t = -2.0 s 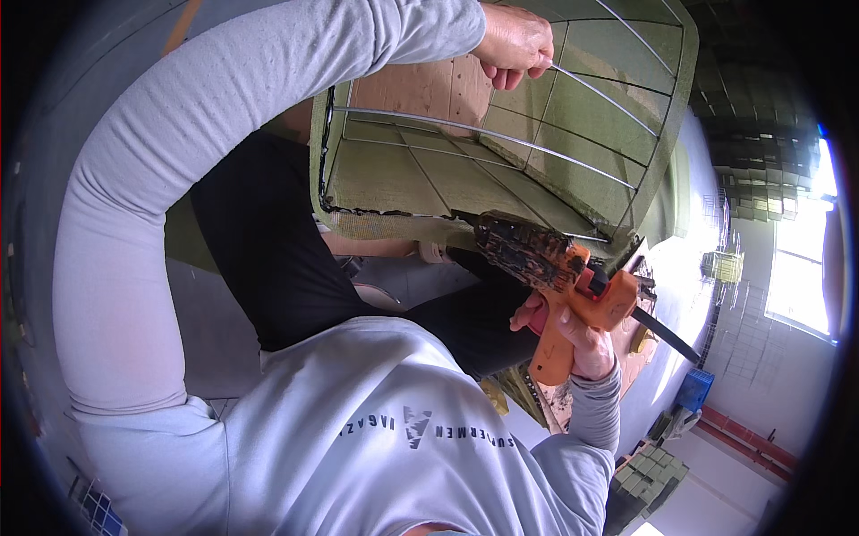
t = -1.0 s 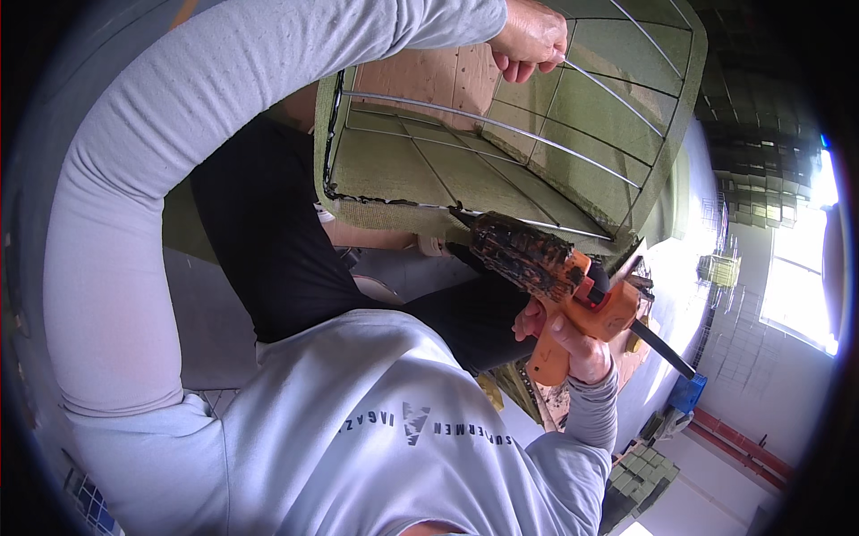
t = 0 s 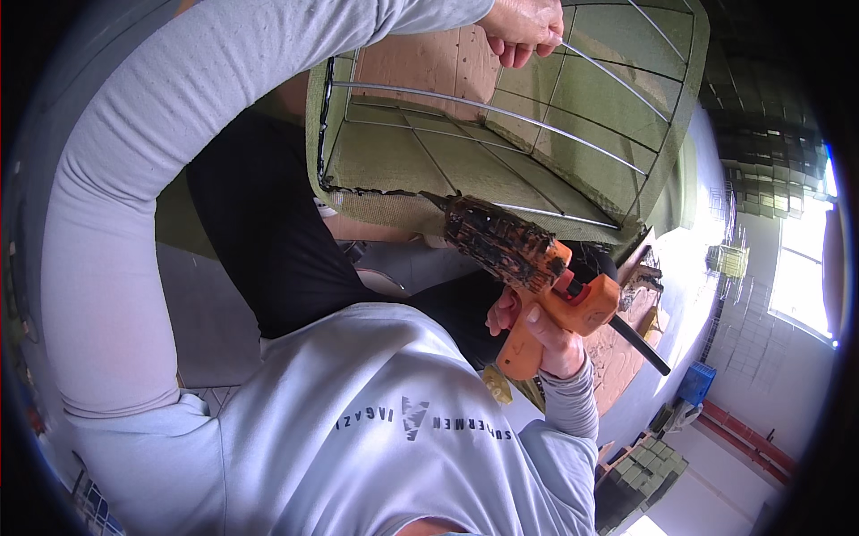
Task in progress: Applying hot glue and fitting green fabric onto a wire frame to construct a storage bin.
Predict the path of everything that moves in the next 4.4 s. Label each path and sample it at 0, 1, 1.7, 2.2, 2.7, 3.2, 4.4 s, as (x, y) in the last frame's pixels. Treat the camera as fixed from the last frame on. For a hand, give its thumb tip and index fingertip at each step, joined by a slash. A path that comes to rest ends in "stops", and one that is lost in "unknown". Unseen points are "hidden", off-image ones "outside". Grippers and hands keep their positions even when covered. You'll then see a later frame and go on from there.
orange hot glue gun: (538, 268) (574, 283) (594, 289) (565, 280) (551, 283) (543, 285) (603, 302)
right hand: (523, 309)/(510, 292) (558, 321)/(539, 303) (591, 316)/(562, 311) (560, 315)/(536, 300) (542, 324)/(519, 299) (532, 321)/(509, 302) (594, 324)/(573, 316)

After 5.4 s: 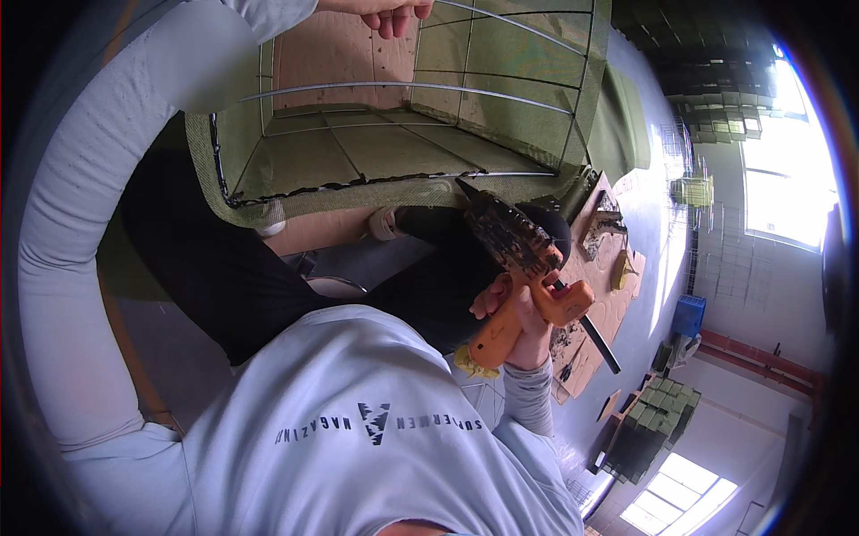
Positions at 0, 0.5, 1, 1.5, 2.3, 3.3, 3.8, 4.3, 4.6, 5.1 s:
orange hot glue gun: (532, 259) (522, 259) (516, 263) (549, 257) (556, 260) (555, 258) (559, 258) (574, 256) (584, 254) (593, 247)
right hand: (523, 288)/(499, 284) (513, 289)/(490, 282) (506, 293)/(488, 281) (539, 279)/(523, 270) (547, 282)/(529, 269) (548, 277)/(529, 272) (552, 276)/(534, 271) (564, 268)/(545, 265) (570, 261)/(555, 260) (576, 258)/(568, 255)

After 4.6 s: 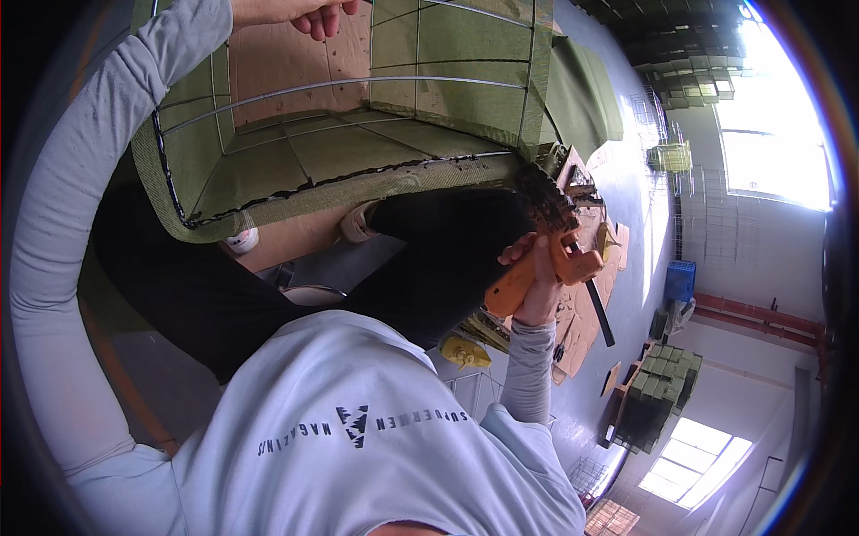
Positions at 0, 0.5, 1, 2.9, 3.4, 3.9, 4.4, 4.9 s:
orange hot glue gun: (556, 229) (564, 220) (570, 214) (571, 224) (562, 221) (555, 226) (548, 228) (545, 229)
right hand: (542, 238)/(527, 239) (548, 233)/(540, 231) (556, 226)/(550, 217) (552, 238)/(545, 231) (547, 241)/(538, 228) (538, 247)/(529, 237) (530, 251)/(522, 239) (531, 250)/(522, 236)

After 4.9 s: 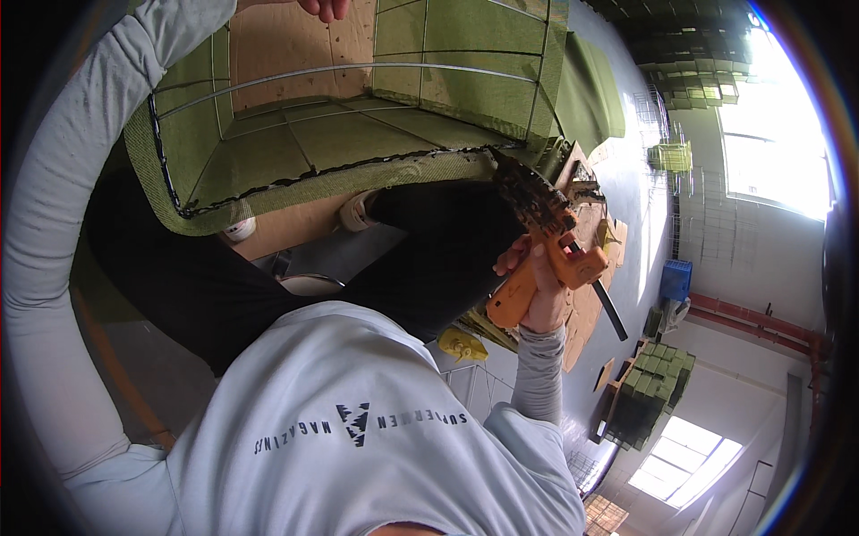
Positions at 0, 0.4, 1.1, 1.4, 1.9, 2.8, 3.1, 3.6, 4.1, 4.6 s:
orange hot glue gun: (550, 226) (582, 214) (593, 200) (592, 199) (595, 206) (595, 195) (594, 193) (599, 187) (604, 172) (612, 154)
right hand: (536, 247)/(527, 233) (564, 225)/(557, 219) (574, 215)/(569, 208) (572, 209)/(568, 205) (575, 221)/(574, 209) (576, 211)/(572, 201) (576, 213)/(571, 202) (580, 205)/(575, 198) (585, 189)/(580, 178) (591, 172)/(590, 159)

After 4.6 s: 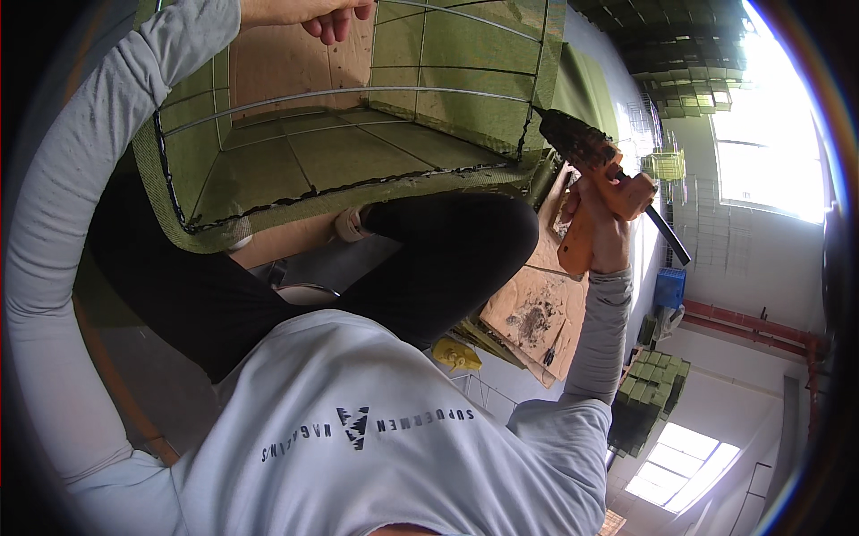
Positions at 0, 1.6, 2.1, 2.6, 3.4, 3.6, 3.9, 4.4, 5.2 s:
orange hot glue gun: (601, 163) (604, 126) (597, 144) (599, 164) (605, 248) (582, 257) (571, 247) (572, 226) (576, 233)
wire frame bin covered in green fabric: (349, 91) (344, 87) (345, 85) (347, 84) (361, 20) outside outside outside outside
left hand: outside/(353, 20) outside/(348, 14) outside/(348, 12) outside/(350, 12) outside outside outside outside unknown
right hand: (580, 182)/(580, 169) (588, 140)/(579, 133) (579, 163)/(575, 154) (581, 182)/(579, 170) (612, 259)/(596, 240) (585, 263)/(574, 250) (572, 253)/(561, 240) (569, 214)/(547, 220) outside

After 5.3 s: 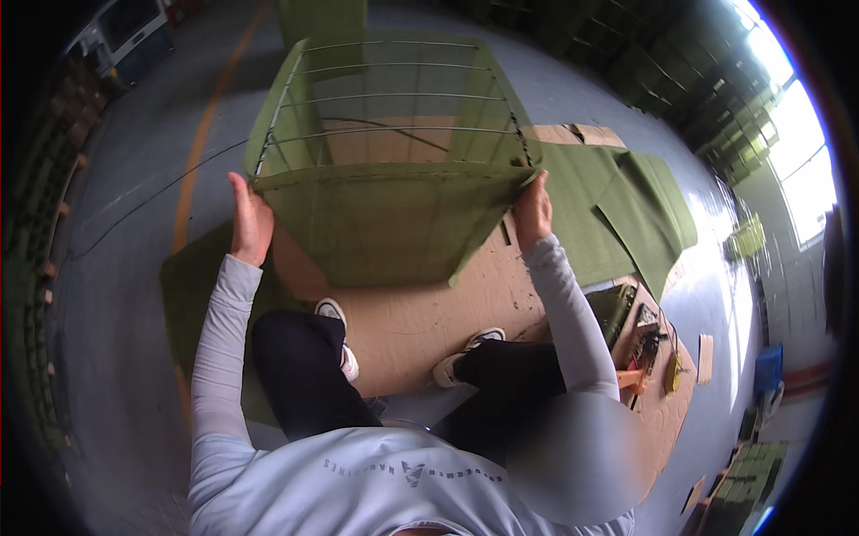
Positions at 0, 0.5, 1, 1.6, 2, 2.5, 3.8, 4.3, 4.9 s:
wire frame bin covered in green fabric: (392, 161) (403, 182) (403, 182) (403, 182) (403, 182) (403, 182) (399, 164) stops
left hand: (228, 175)/(271, 159) (271, 261)/(264, 212) (348, 269)/(334, 268) (421, 318)/(399, 312) (419, 284)/(392, 290) (554, 379)/(564, 300) (472, 198)/(463, 196) (449, 223)/(457, 192) (402, 216)/(394, 169)
right hand: (542, 171)/(514, 168) (532, 240)/(537, 214) (609, 472)/(604, 477) (532, 357)/(520, 349) (434, 218)/(421, 208) (540, 347)/(540, 308) (518, 210)/(512, 205) (467, 229)/(478, 188) (420, 226)/(429, 167)

